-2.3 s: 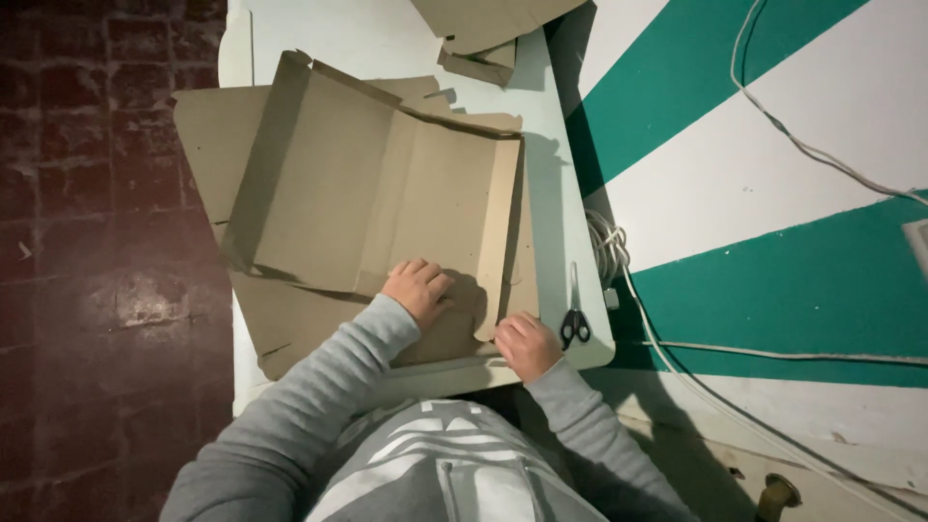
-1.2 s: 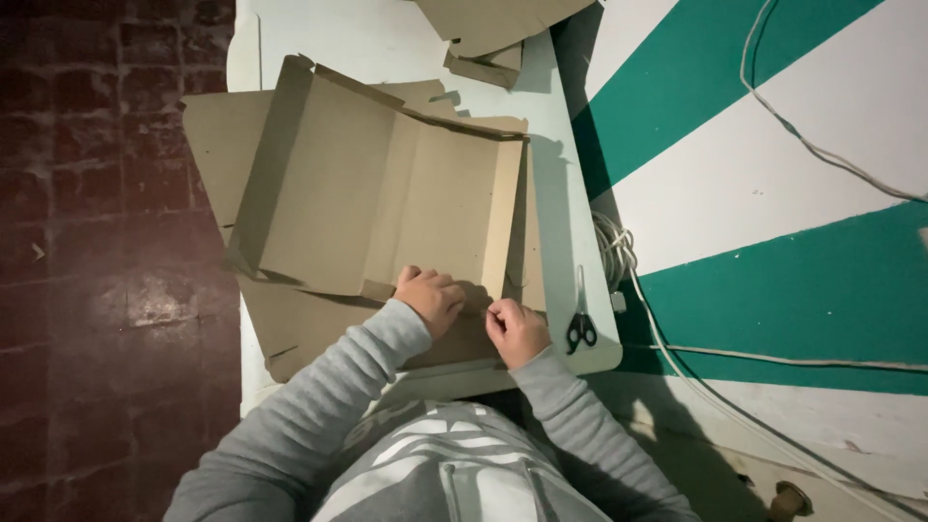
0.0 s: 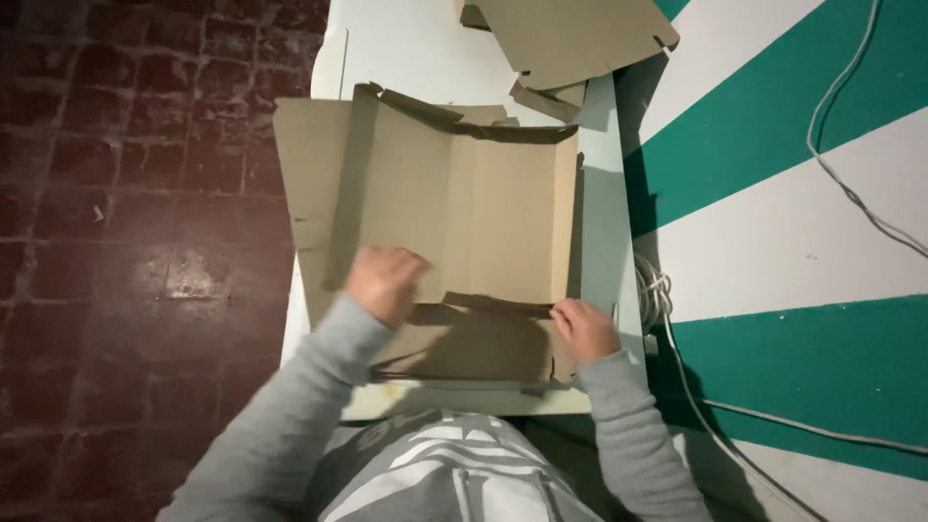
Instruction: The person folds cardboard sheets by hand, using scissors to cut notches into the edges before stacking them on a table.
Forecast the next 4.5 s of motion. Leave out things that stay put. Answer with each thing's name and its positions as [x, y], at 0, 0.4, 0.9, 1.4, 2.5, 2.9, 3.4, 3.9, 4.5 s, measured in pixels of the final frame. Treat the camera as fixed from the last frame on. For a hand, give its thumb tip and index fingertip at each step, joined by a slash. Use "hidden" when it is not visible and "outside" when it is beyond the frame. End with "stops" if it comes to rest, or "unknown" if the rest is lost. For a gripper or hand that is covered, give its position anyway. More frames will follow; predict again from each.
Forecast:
folded brown cardboard box: [458, 215] [460, 202] [460, 216] [472, 207] [471, 199] [471, 201] [471, 197] [456, 201] [431, 217]
left hand: [412, 285]/[425, 269] [351, 283]/[362, 273] [437, 334]/[439, 323] [474, 317]/[472, 306] [472, 317]/[476, 310] [481, 312]/[474, 310] [480, 316]/[480, 310] [478, 335]/[487, 326] [367, 308]/[378, 286]
right hand: [554, 313]/[559, 311] [575, 273]/[577, 257] [485, 353]/[482, 336] [508, 353]/[515, 349] [511, 325]/[519, 324] [512, 325]/[520, 322] [509, 332]/[511, 323] [492, 333]/[506, 332] [540, 317]/[526, 309]

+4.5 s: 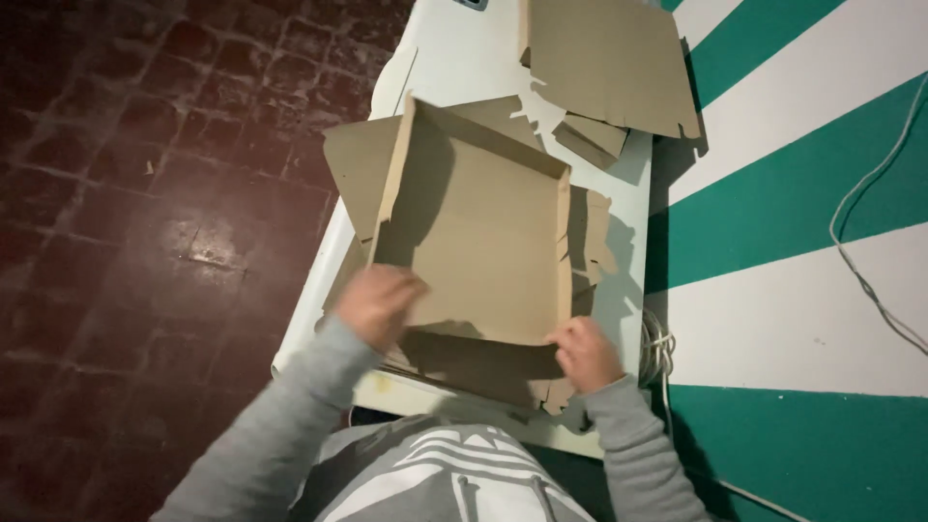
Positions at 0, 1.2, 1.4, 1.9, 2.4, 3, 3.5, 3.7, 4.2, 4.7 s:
folded brown cardboard box: [476, 235] [398, 221] [400, 221] [395, 221] [389, 217] [423, 220] [442, 210] [451, 206] stops
left hand: [406, 307]/[422, 289] [421, 309]/[414, 302] [448, 320]/[445, 314] [450, 316]/[452, 312] [447, 316]/[447, 311] [435, 342]/[440, 321] [384, 310]/[391, 304] [410, 311]/[415, 304] [442, 319]/[440, 311] [451, 313]/[446, 310]
right hand: [561, 352]/[550, 341] [489, 345]/[496, 341] [489, 335]/[494, 332] [484, 324]/[489, 323] [465, 321]/[472, 319] [532, 312]/[526, 304] [568, 242]/[558, 234] [473, 316]/[464, 293] [470, 348]/[476, 345] [474, 333]/[480, 330]

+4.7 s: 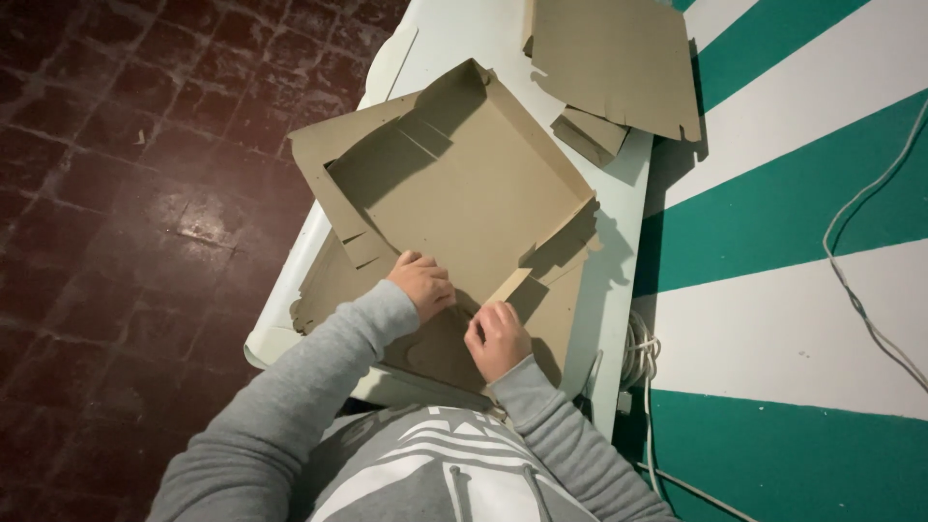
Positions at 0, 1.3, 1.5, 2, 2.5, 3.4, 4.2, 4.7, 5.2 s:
folded brown cardboard box: [460, 196] [480, 219] [476, 252] [462, 259] [473, 280] [468, 285] [450, 302] [461, 286] [466, 276]
left hand: [449, 303]/[445, 300] [374, 262]/[335, 222] [390, 256]/[356, 222] [378, 255]/[349, 224] [363, 252]/[356, 243] [353, 265]/[369, 227] [326, 283]/[323, 271] [374, 292]/[351, 299] [382, 285]/[359, 282]
right hand: [472, 324]/[479, 321] [497, 319]/[504, 320] [434, 367]/[439, 351] [567, 264]/[558, 232] [559, 270]/[562, 283] [557, 295]/[564, 267] [577, 335]/[567, 311] [549, 331]/[546, 327] [552, 312]/[549, 321]

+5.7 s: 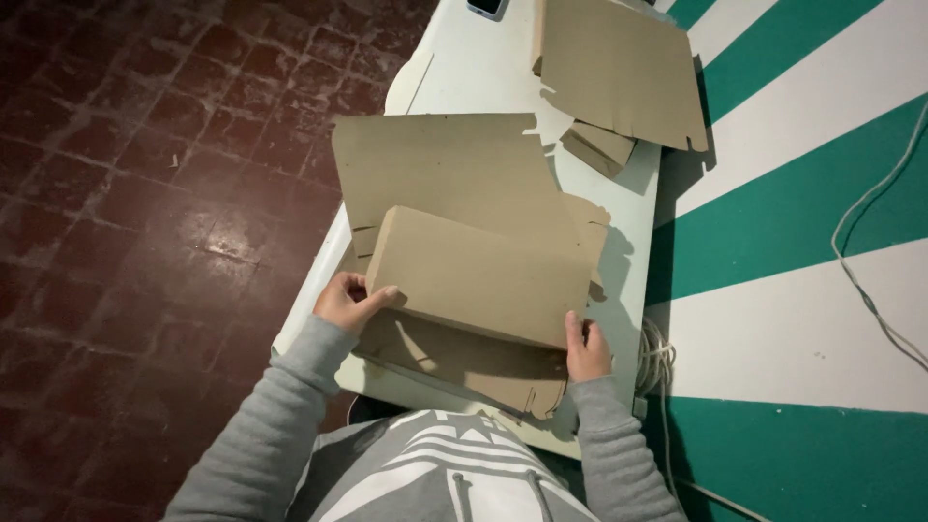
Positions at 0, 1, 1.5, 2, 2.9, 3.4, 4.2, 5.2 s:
folded brown cardboard box: [481, 276] [486, 265] [490, 260] [484, 265] [506, 253] [515, 235] [510, 228] [467, 273]
left hand: [392, 291]/[372, 288] [391, 264]/[375, 281] [390, 259]/[384, 272] [385, 255]/[379, 266] [440, 283]/[429, 241] [497, 285]/[491, 257] [509, 270]/[505, 236] [365, 214]/[372, 214]
right hand: [571, 315]/[574, 324] [576, 309]/[568, 319] [580, 307]/[574, 315] [572, 309]/[562, 318] [578, 314]/[586, 313] [532, 303]/[568, 253] [516, 282]/[556, 242] [579, 313]/[607, 294]

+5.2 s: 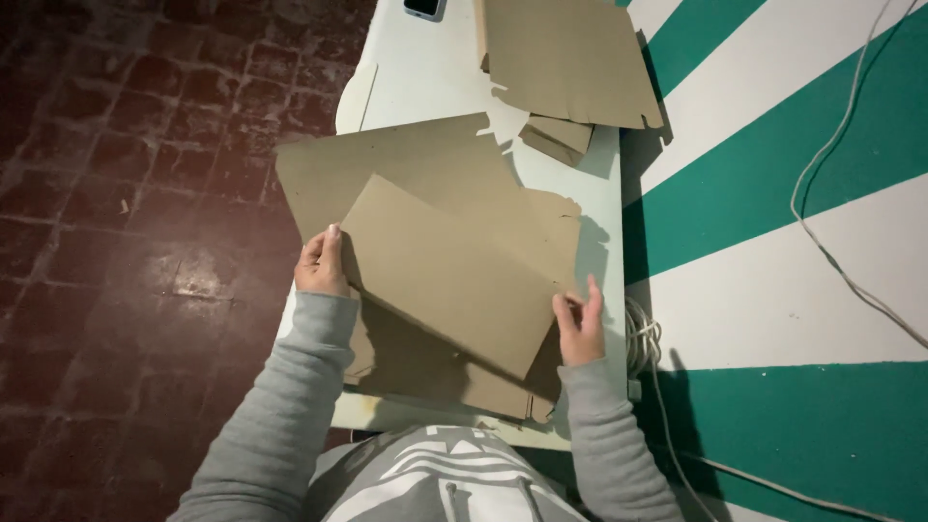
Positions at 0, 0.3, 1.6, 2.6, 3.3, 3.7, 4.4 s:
folded brown cardboard box: [450, 276] [430, 286] [441, 63] stops
flat notched cardboard sheet: [442, 181] [442, 181] [391, 184] [445, 263] [494, 291] [494, 293] [487, 295]
left hand: [332, 232]/[340, 231] [361, 239]/[364, 247] [343, 270]/[312, 249] [340, 275]/[336, 264] [356, 307]/[335, 279] [373, 320]/[349, 290] [365, 310]/[352, 296]
right hand: [559, 301]/[586, 279] [519, 333]/[527, 320] [472, 191]/[469, 185] [619, 319]/[619, 314] [588, 342]/[587, 334] [590, 340]/[592, 334] [587, 338]/[587, 320]

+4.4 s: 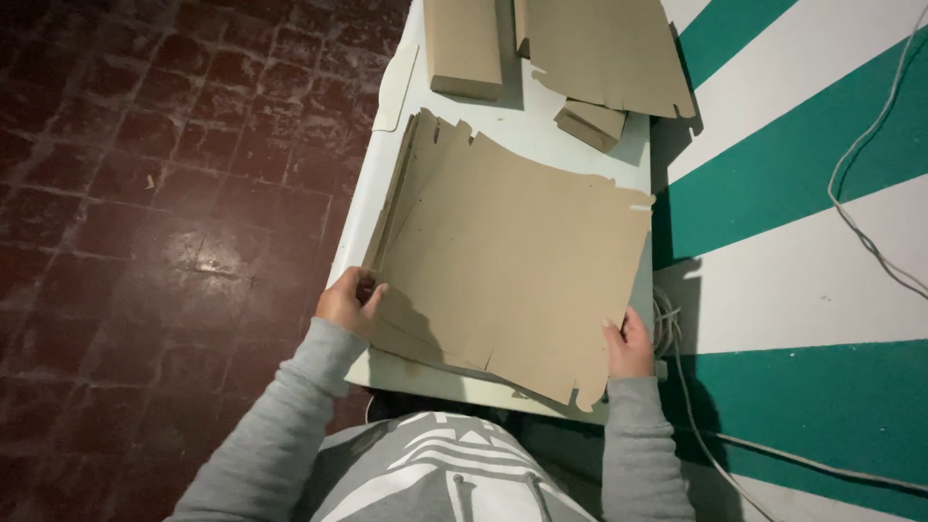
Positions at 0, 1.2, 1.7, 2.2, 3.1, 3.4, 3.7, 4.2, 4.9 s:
flat notched cardboard sheet: [505, 268] [474, 277] [471, 278] [470, 284] [479, 239] [486, 232] [483, 212] [483, 201] [447, 177]
left hand: [383, 288]/[370, 274] [370, 254]/[360, 226] [366, 255]/[363, 255] [364, 265]/[356, 251] [356, 276]/[361, 258] [355, 307]/[360, 291] [435, 330]/[442, 331] [460, 323]/[468, 336] [448, 302]/[452, 320]
right hand: [606, 321]/[607, 302] [583, 316]/[589, 282] [588, 298]/[595, 274] [588, 310]/[583, 296] [585, 316]/[584, 291] [587, 315]/[589, 289] [588, 306]/[589, 282] [597, 298]/[592, 275] [622, 375]/[639, 375]

